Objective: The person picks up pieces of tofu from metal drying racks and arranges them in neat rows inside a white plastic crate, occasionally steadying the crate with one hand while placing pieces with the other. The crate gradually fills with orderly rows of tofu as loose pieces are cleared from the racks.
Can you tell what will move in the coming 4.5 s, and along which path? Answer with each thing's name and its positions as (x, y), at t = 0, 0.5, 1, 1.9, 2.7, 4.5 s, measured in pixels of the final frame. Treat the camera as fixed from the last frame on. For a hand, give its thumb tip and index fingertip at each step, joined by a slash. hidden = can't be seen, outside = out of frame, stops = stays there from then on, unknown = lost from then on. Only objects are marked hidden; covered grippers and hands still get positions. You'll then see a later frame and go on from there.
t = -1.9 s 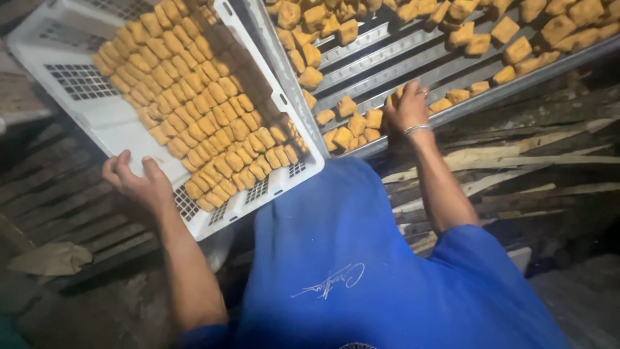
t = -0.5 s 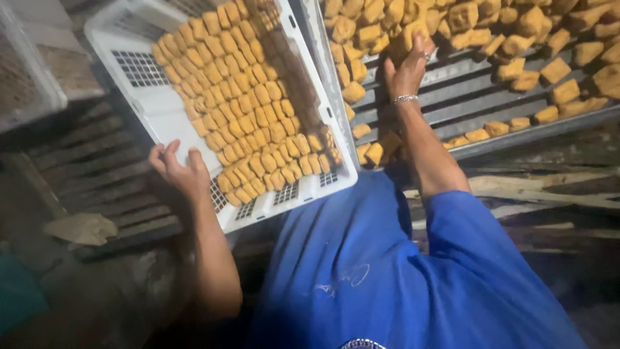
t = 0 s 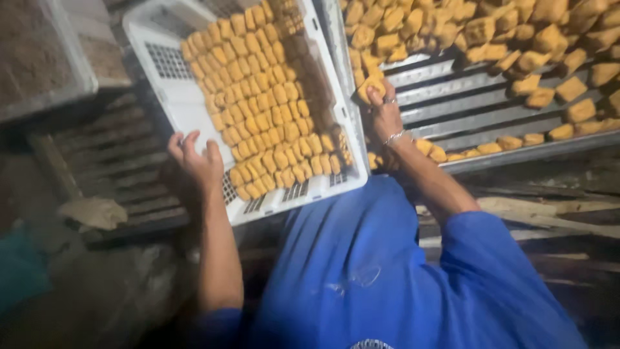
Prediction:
handful of fried tofu pieces: (372, 88) (375, 45) (310, 112) (303, 120) hidden hidden
left hand: (210, 143)/(198, 135) (221, 135)/(204, 123) (295, 123)/(290, 111) (302, 137)/(288, 121) (275, 145)/(268, 131) (270, 141)/(261, 127)
right hand: (372, 94)/(380, 81) (357, 94)/(378, 46) (322, 123)/(318, 117) (300, 131)/(300, 125) (492, 41)/(543, 24) outside

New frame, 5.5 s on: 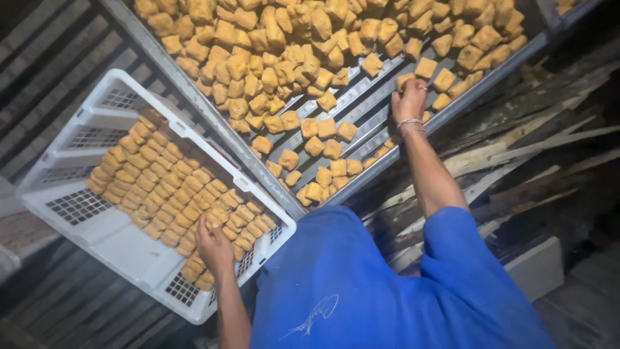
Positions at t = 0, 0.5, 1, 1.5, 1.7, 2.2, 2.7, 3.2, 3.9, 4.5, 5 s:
handful of fried tofu pieces: (405, 81) (426, 70) (377, 66) (378, 88) (380, 82) (362, 96) (355, 102) (337, 97) (332, 83) (194, 165) (216, 220)
left hand: (215, 224)/(202, 215) (214, 231)/(202, 223) (216, 233)/(203, 225) (218, 227)/(206, 217) (218, 226)/(206, 216) (220, 224)/(208, 214) (219, 219)/(206, 211) (221, 215)/(211, 206) (229, 207)/(220, 200) (267, 194)/(255, 191) (239, 220)/(240, 214)
right hand: (392, 92)/(403, 84) (425, 83)/(430, 70) (372, 80)/(380, 61) (370, 97)/(379, 82) (372, 88)/(385, 77) (358, 112)/(365, 89) (344, 115)/(360, 93) (329, 117)/(342, 89) (319, 113)/(329, 77) (228, 185)/(192, 160) (254, 210)/(216, 217)

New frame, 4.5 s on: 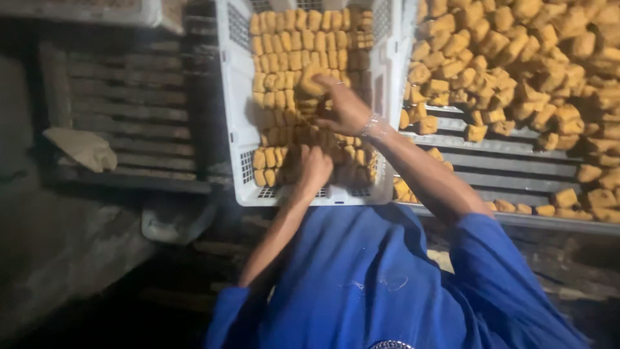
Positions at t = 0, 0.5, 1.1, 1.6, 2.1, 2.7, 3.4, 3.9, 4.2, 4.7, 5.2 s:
handful of fried tofu pieces: (315, 82) (275, 138) hidden hidden hidden hidden hidden hidden hidden hidden hidden
handful of fried tofu pieces: hidden hidden hidden (423, 170) (413, 151) (422, 130) (388, 138) (406, 109) (412, 105) (326, 106) (327, 109)
left hand: (328, 156)/(320, 145) (301, 155)/(301, 151) (264, 137)/(264, 125) (286, 131)/(275, 129) (216, 94)/(206, 79) (211, 103)/(193, 77) (213, 101)/(196, 74) (219, 106)/(199, 82) (229, 104)/(210, 78) (303, 93)/(308, 81) (317, 110)/(312, 110)
right hand: (319, 121)/(319, 77) (311, 157)/(275, 136) (379, 91)/(379, 60) (419, 178)/(430, 171) (411, 157)/(422, 149) (404, 138)/(428, 130) (377, 157)/(389, 136) (394, 121)/(404, 100) (403, 113)/(419, 100) (344, 113)/(327, 96) (350, 126)/(343, 115)

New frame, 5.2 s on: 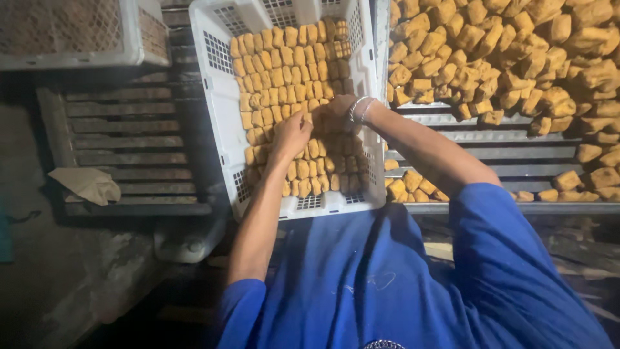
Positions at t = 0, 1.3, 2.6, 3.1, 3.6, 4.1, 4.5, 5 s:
handful of fried tofu pieces: hidden hidden (469, 131) (449, 141) (432, 120) (378, 134) (412, 119) (467, 116)
left hand: (308, 119)/(305, 120) (279, 140)/(275, 124) (272, 141)/(270, 122) (276, 142)/(273, 123) (279, 142)/(277, 122) (281, 142)/(278, 124) (279, 142)/(277, 123) (290, 135)/(284, 128)
right hand: (344, 130)/(336, 120) (422, 143)/(436, 125) (459, 138)/(478, 133) (437, 137)/(461, 141) (413, 133)/(439, 120) (379, 149)/(375, 135) (401, 140)/(415, 119) (454, 124)/(473, 111)

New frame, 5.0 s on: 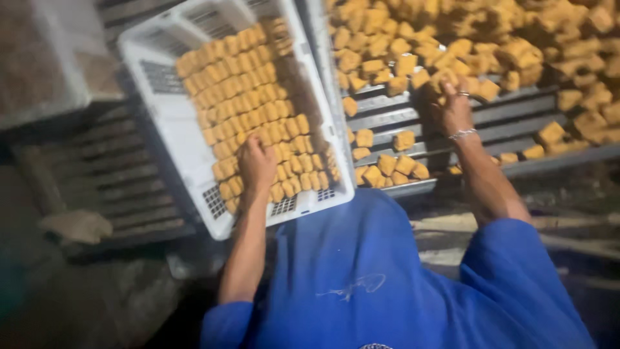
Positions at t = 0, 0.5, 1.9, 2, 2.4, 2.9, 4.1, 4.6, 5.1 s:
handful of fried tofu pieces: (443, 83) (292, 75) hidden hidden hidden hidden hidden hidden hidden
handful of fried tofu pieces: hidden hidden hidden hidden (432, 96) (478, 92) (444, 74) (432, 66) (421, 80)
left hand: (265, 140)/(258, 134) (306, 152)/(289, 142) (237, 148)/(233, 149) (237, 144)/(232, 146) (176, 129)/(164, 116) (172, 136)/(160, 123) (174, 141)/(164, 131) (178, 142)/(168, 132) (191, 136)/(180, 125)
right hand: (431, 95)/(448, 77) (296, 109)/(298, 68) (266, 108)/(256, 88) (333, 51)/(343, 27) (420, 100)/(429, 95) (470, 87)/(485, 89) (438, 94)/(451, 68) (425, 89)/(436, 57) (428, 86)/(432, 77)

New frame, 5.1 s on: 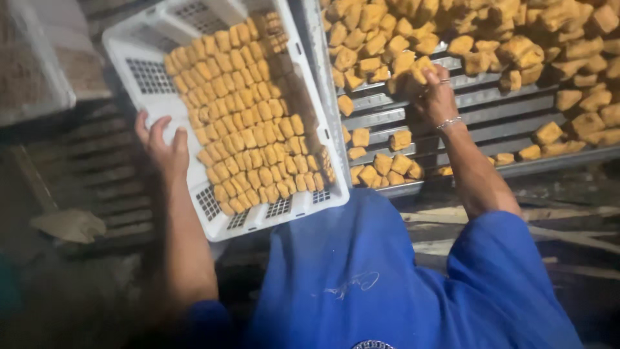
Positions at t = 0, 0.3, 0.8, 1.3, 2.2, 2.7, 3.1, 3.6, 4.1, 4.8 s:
handful of fried tofu pieces: (419, 73) (375, 52) (285, 100) hidden hidden hidden hidden hidden hidden hidden
handful of fried tofu pieces: hidden hidden hidden hidden (465, 88) (485, 98) (469, 89) (465, 107) (437, 108) (398, 62)
left hand: (183, 132)/(171, 121) (195, 121)/(183, 112) (275, 111)/(269, 95) (272, 121)/(259, 108) (253, 119)/(240, 106) (249, 120)/(237, 107) (247, 122)/(235, 110) (248, 120)/(235, 107) (253, 117)/(241, 104) (261, 124)/(249, 110)
right hand: (426, 79)/(430, 69) (366, 83)/(369, 52) (301, 110)/(287, 102) (322, 40)/(324, 18) (457, 95)/(467, 94) (478, 100)/(483, 98) (463, 84)/(482, 88) (452, 103)/(472, 103) (421, 111)/(445, 106) (385, 82)/(398, 54)

